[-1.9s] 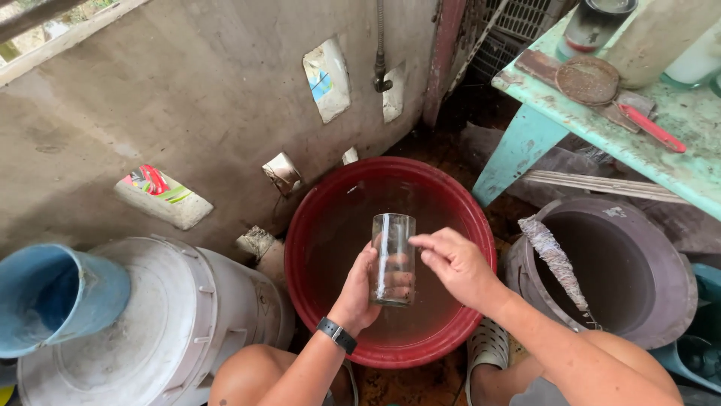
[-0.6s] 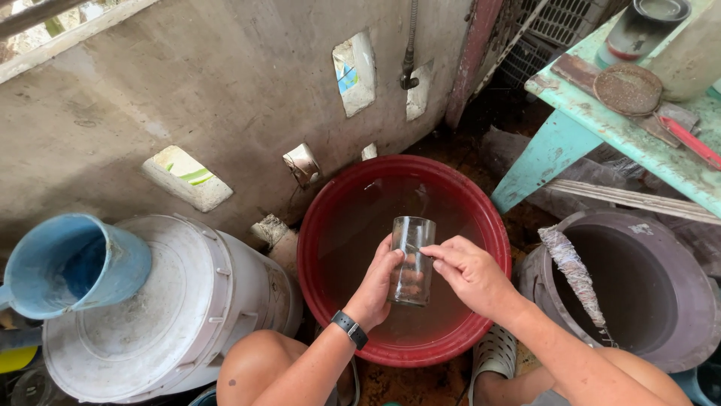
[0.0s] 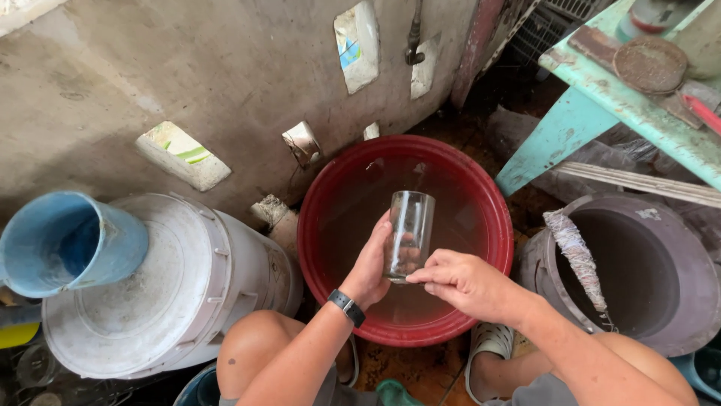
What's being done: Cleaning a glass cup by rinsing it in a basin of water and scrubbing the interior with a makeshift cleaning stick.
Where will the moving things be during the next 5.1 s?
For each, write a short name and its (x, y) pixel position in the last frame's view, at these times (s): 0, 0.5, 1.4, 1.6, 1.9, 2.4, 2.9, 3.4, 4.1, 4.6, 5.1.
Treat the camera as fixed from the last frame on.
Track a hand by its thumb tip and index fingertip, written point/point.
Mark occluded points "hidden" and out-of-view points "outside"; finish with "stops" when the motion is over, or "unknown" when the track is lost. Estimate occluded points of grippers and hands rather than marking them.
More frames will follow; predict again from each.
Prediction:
red-handled scraping knife: (400, 279) (432, 222) (434, 213) (432, 217) (429, 222) (425, 231) (417, 240) (431, 223) (441, 209) stops
left hand: (389, 222)/(395, 209) (388, 226)/(393, 208) (392, 224)/(400, 212) (391, 224)/(397, 211) (397, 225)/(402, 211) (396, 227)/(403, 213) (401, 229)/(405, 214) (402, 231)/(405, 213) (407, 232)/(404, 211) (416, 236)/(407, 212) (414, 236)/(404, 214)
right hand: (427, 287)/(406, 281) (451, 239)/(438, 226) (454, 233)/(440, 221) (432, 263)/(416, 256) (443, 239)/(429, 225) (442, 244)/(429, 230) (445, 246)/(429, 234) (448, 237)/(435, 223) (458, 225)/(445, 210) stops

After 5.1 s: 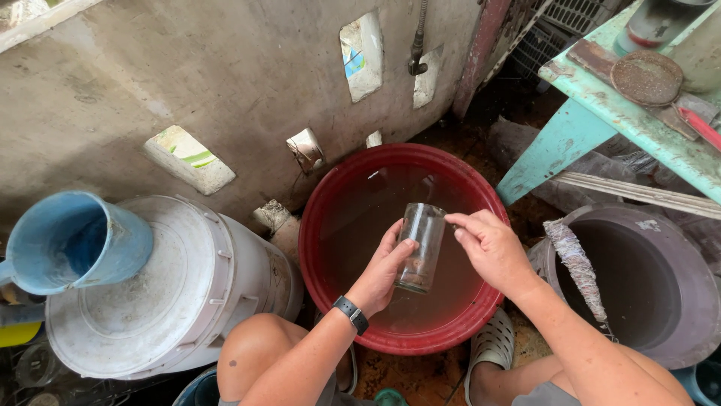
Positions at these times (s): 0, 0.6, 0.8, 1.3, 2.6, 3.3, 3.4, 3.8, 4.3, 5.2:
clear glass cup: (420, 248) (408, 236) (407, 235) (412, 240) (418, 241) stops
left hand: (414, 241)/(406, 220) (390, 228)/(397, 213) (396, 229)/(396, 214) (398, 232)/(410, 219) (406, 237)/(409, 220) (403, 235)/(413, 222) (406, 237)/(413, 221) (410, 241)/(414, 225) (405, 240)/(414, 223) (418, 243)/(411, 213)
right hand: (458, 234)/(444, 219) (448, 249)/(434, 238) (442, 261)/(426, 249) (446, 244)/(433, 230) (454, 233)/(442, 218) (456, 235)/(446, 219) (465, 225)/(456, 210) (450, 241)/(437, 228) (448, 243)/(437, 229) (456, 237)/(444, 222)

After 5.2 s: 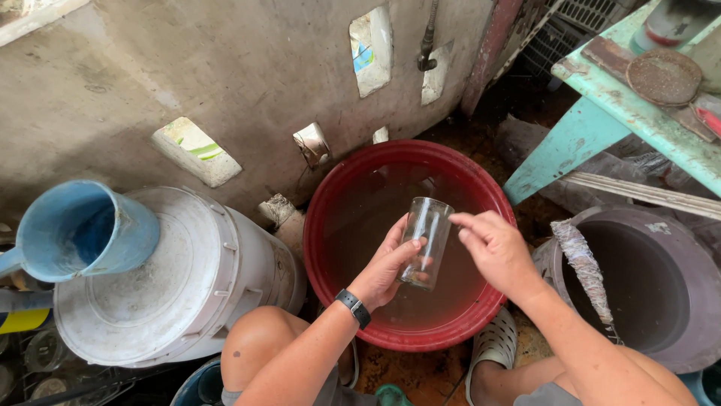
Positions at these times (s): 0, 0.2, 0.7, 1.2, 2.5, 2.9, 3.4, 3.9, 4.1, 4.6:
clear glass cup: (425, 242) (425, 243) (426, 243) (426, 245) (425, 243) (411, 230) (412, 231) (419, 235) stops
red-handled scraping knife: (445, 217) (438, 226) (446, 221) (440, 228) (432, 234) (415, 267) (426, 247) (436, 228) (440, 221) (450, 217)
left hand: (424, 241)/(417, 212) (424, 242)/(416, 213) (420, 241)/(422, 222) (422, 245)/(419, 220) (424, 241)/(412, 214) (395, 224)/(396, 210) (396, 225)/(407, 214) (402, 227)/(413, 213) (401, 227)/(412, 212) (406, 230)/(411, 212)
right hand: (462, 236)/(449, 221) (455, 242)/(441, 227) (463, 234)/(450, 219) (456, 244)/(443, 230) (453, 247)/(439, 234) (437, 276)/(420, 267) (452, 247)/(439, 234) (449, 251)/(434, 238) (456, 237)/(444, 224) (462, 234)/(451, 218)

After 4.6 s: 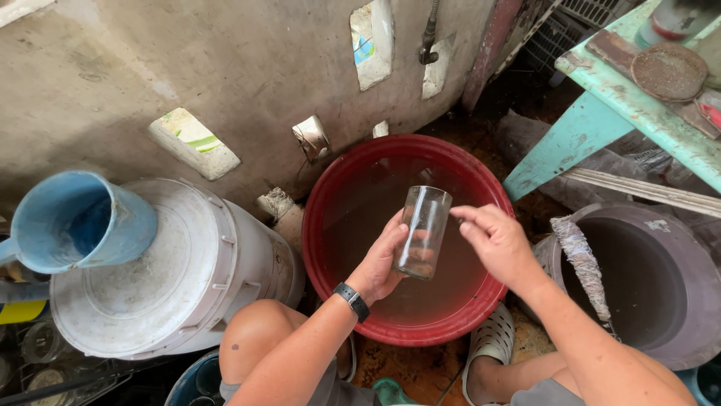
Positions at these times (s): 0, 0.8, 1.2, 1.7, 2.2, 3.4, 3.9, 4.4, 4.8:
clear glass cup: (422, 231) (422, 233) (421, 230) (421, 228) (426, 233) (408, 219) (404, 223) (411, 213) (404, 200)
red-handled scraping knife: (451, 213) (442, 218) (443, 217) (427, 241) (450, 209) (636, 215) outside outside outside
thin cleaning stick with scouring pad end: hidden hidden hidden hidden hidden outside outside outside (694, 254)
left hand: (406, 225)/(411, 207) (404, 227)/(415, 211) (405, 226)/(413, 210) (403, 225)/(408, 205) (409, 231)/(414, 211) (398, 216)/(400, 201) (403, 229)/(399, 201) (408, 223)/(398, 198) (411, 242)/(380, 184)
right hand: (463, 230)/(452, 214) (456, 234)/(445, 219) (457, 234)/(446, 218) (444, 257)/(430, 245) (461, 228)/(450, 214) (577, 204)/(566, 183) outside unknown

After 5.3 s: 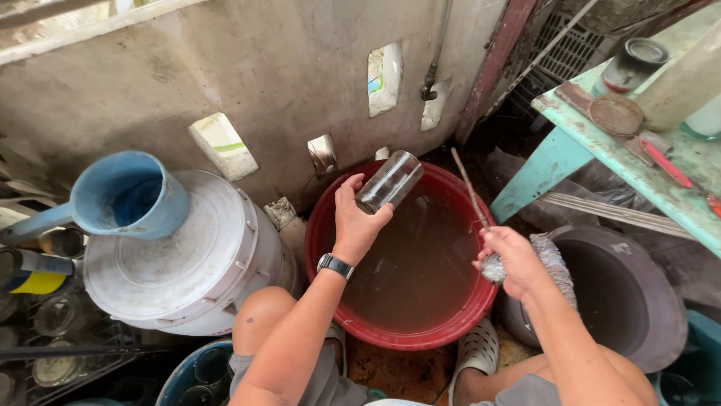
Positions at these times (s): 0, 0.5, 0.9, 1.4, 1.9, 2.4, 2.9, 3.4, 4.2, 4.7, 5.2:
clear glass cup: (390, 183) (368, 204) (358, 198) (388, 204) (385, 208) (391, 207) (389, 206) (390, 209) (388, 208) (378, 204) (374, 201)
thin cleaning stick with scouring pad end: (477, 208) (458, 204) (446, 237) (430, 232) (414, 241) (409, 253) (412, 254) (415, 254) (417, 252) (410, 254) (410, 255)
left hand: (390, 205)/(362, 174) (348, 176)/(333, 175) (324, 176)/(344, 179) (348, 180)/(358, 177) (334, 185)/(370, 181) (339, 184)/(375, 180) (338, 184)/(362, 181) (338, 186)/(361, 183) (335, 186)/(359, 184) (326, 186)/(346, 183) (333, 174)/(340, 183)
right hand: (488, 235)/(486, 229) (478, 237)/(468, 227) (499, 268)/(484, 264) (446, 263)/(443, 244) (433, 266)/(423, 254) (433, 273)/(419, 267) (441, 277)/(428, 270) (445, 277)/(436, 279) (442, 274)/(429, 266) (450, 278)/(436, 271) (452, 282)/(439, 272)

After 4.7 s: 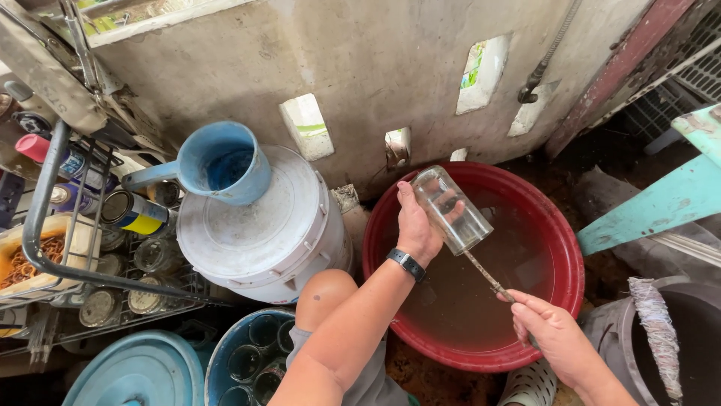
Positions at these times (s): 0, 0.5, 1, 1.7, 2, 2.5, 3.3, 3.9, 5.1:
clear glass cup: (452, 210) (448, 207) (440, 202) (447, 207) (457, 213) (460, 212) (475, 217) (467, 215) (481, 223)
thin cleaning stick with scouring pad end: (483, 273) (483, 274) (482, 274) (477, 273) (479, 271) (479, 272) (502, 268) (510, 265) (506, 276)
left hand: (399, 182)/(421, 182) (411, 172)/(415, 181) (397, 169)/(407, 174) (405, 172)/(433, 170) (409, 177)/(444, 178) (412, 178)/(445, 180) (438, 184)/(453, 184) (429, 184)/(450, 180) (443, 190)/(463, 185)
right hand: (518, 305)/(502, 293) (520, 310)/(505, 295) (532, 313)/(508, 306) (509, 306)/(489, 301) (507, 299)/(487, 294) (500, 296)/(482, 293) (528, 300)/(513, 287) (531, 298)/(528, 280) (521, 298)/(502, 291)

